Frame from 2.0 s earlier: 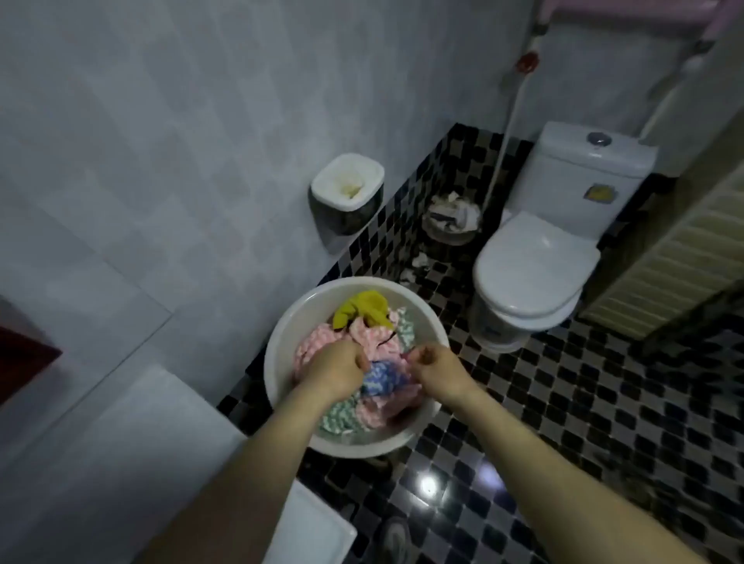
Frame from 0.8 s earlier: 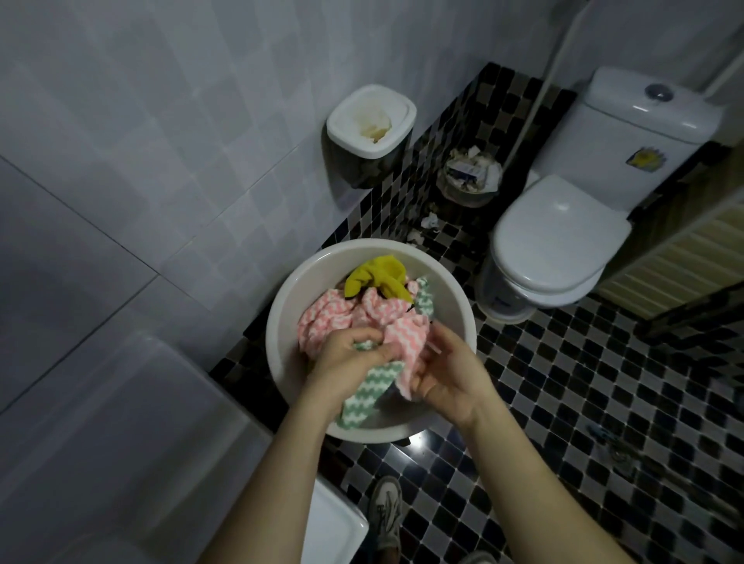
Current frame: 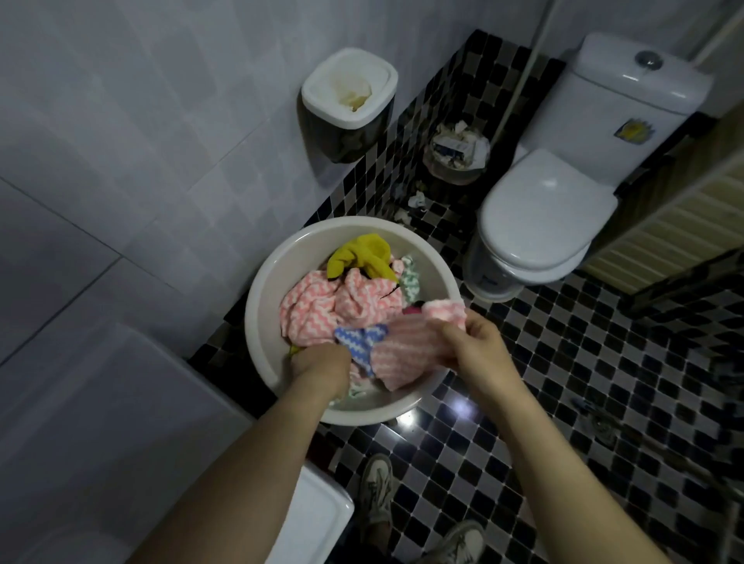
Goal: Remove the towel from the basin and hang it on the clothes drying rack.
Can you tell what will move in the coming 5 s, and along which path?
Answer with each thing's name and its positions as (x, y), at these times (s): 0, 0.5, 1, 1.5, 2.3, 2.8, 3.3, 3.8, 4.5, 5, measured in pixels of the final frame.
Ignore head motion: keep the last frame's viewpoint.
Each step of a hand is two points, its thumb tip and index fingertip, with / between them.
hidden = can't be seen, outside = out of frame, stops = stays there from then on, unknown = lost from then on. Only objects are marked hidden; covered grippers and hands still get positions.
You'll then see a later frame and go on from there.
green zigzag towel: (356, 388) (389, 372) (609, 418) outside outside outside outside outside outside outside
pink zigzag towel: (413, 344) (421, 397) (675, 436) outside hidden outside outside outside outside outside
green zigzag towel: (323, 377) (322, 387) (434, 430) (726, 483) outside outside hidden hidden outside outside
left hand: (342, 377)/(339, 371) (393, 321)/(406, 318) (564, 373)/(547, 384) outside outside outside outside outside outside outside
right hand: (431, 321)/(425, 312) (400, 355)/(390, 336) (620, 345)/(607, 364) outside unknown

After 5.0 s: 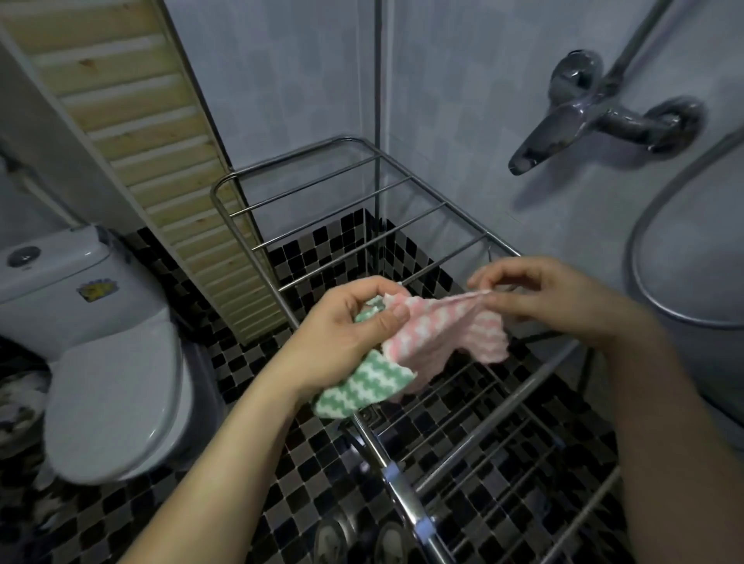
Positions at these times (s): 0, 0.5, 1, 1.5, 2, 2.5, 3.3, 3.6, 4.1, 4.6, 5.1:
pink zigzag towel: (442, 331) (416, 371) (395, 366) (403, 373) (404, 377) (385, 379) stops
green zigzag towel: (365, 384) (333, 432) (328, 409) (333, 421) (338, 433) (302, 339) (268, 260) (264, 268) (318, 251) (325, 262) (321, 277)
left hand: (407, 309)/(412, 310) (350, 360)/(353, 368) (330, 345)/(330, 343) (372, 393)/(371, 388) (358, 372)/(359, 373) (283, 301)/(292, 289) (237, 244)/(241, 241) (290, 231)/(298, 230) (294, 237)/(302, 229) (288, 246)/(295, 230) (283, 259)/(286, 255)
right hand: (476, 300)/(479, 303) (467, 342)/(467, 345) (428, 305)/(434, 287) (428, 342)/(421, 341) (433, 337)/(421, 327) (303, 325)/(296, 320) (291, 244)/(281, 253) (281, 247)/(266, 204) (349, 237)/(354, 233) (357, 230)/(358, 222) (354, 232)/(354, 219)

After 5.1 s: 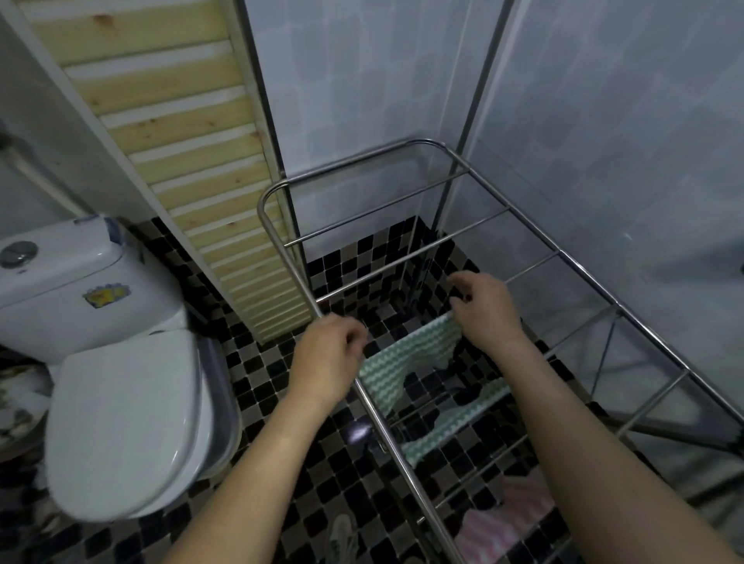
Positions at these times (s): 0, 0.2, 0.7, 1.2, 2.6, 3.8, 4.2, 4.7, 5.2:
left hand: (365, 333)/(367, 324) (376, 354)/(377, 348) (377, 356)/(370, 351) (367, 354)/(365, 356) outside outside outside unknown
right hand: (453, 293)/(450, 273) (464, 308)/(464, 306) (458, 294)/(454, 291) (426, 330)/(417, 328) outside outside outside unknown

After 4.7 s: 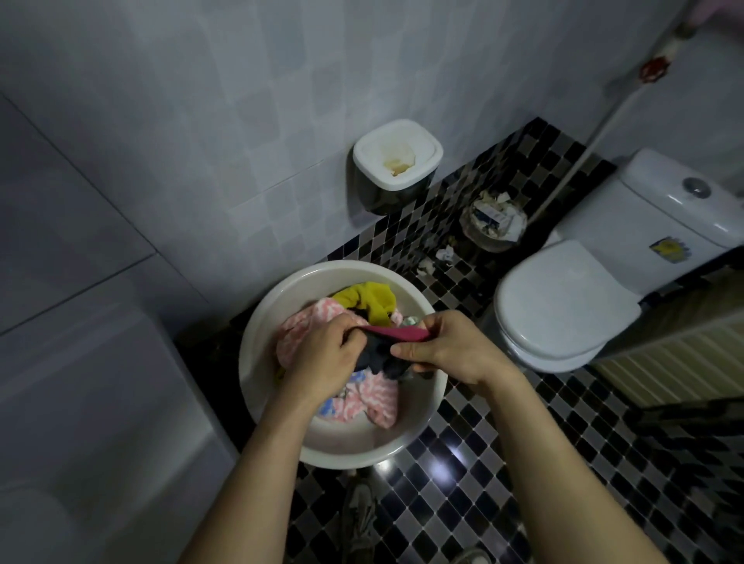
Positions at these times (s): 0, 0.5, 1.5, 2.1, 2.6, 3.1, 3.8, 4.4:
blue zigzag towel: (337, 401) (336, 335) (698, 346) outside hidden outside outside outside
magenta and dark gray towel: (389, 345) (408, 311) (617, 433) outside hidden outside outside outside
left hand: (359, 326)/(364, 335) (322, 275)/(332, 262) (644, 366)/(655, 352) outside outside outside outside outside
right hand: (392, 352)/(399, 351) (456, 275)/(448, 283) (684, 308)/(676, 324) outside unknown

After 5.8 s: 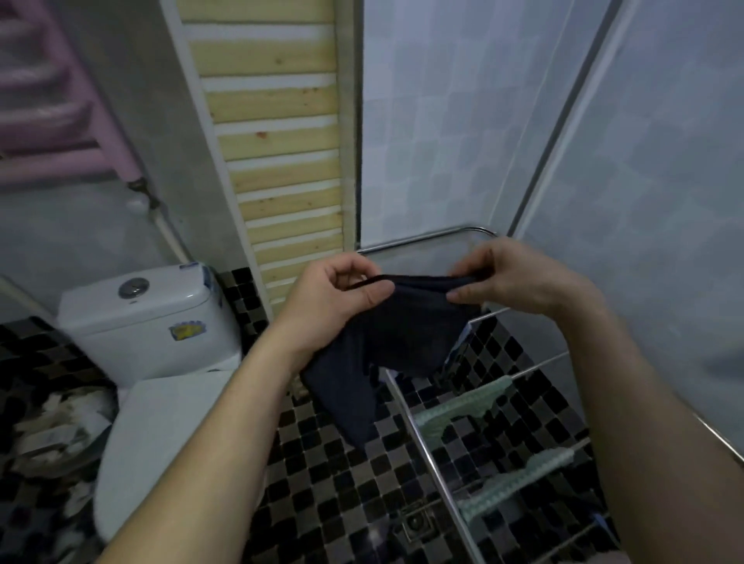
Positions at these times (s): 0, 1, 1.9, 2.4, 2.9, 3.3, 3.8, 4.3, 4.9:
magenta and dark gray towel: (389, 343) (389, 228) (403, 295) (393, 288) (399, 289) (396, 308) stops
left hand: (391, 286)/(382, 284) (390, 173)/(396, 175) (370, 313)/(390, 300) (361, 294)/(368, 289) (362, 297)/(362, 294) (359, 291)/(356, 299) (335, 303)/(339, 303) (167, 417)/(190, 415) unknown
right hand: (446, 298)/(441, 293) (418, 250)/(413, 251) (446, 288)/(439, 294) (426, 277)/(429, 287) (430, 279)/(442, 281) (425, 282)/(423, 279) (402, 275)/(396, 274) (225, 356)/(229, 372) outside

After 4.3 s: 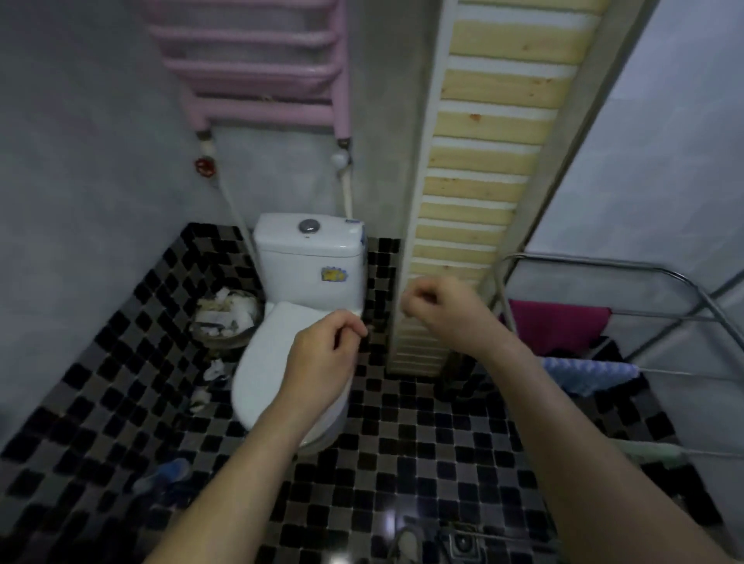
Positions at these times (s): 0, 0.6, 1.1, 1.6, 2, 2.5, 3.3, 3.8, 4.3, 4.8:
left hand: (345, 332)/(365, 338) outside outside outside outside outside outside outside unknown
right hand: (405, 301)/(402, 316) outside outside outside outside outside outside outside unknown

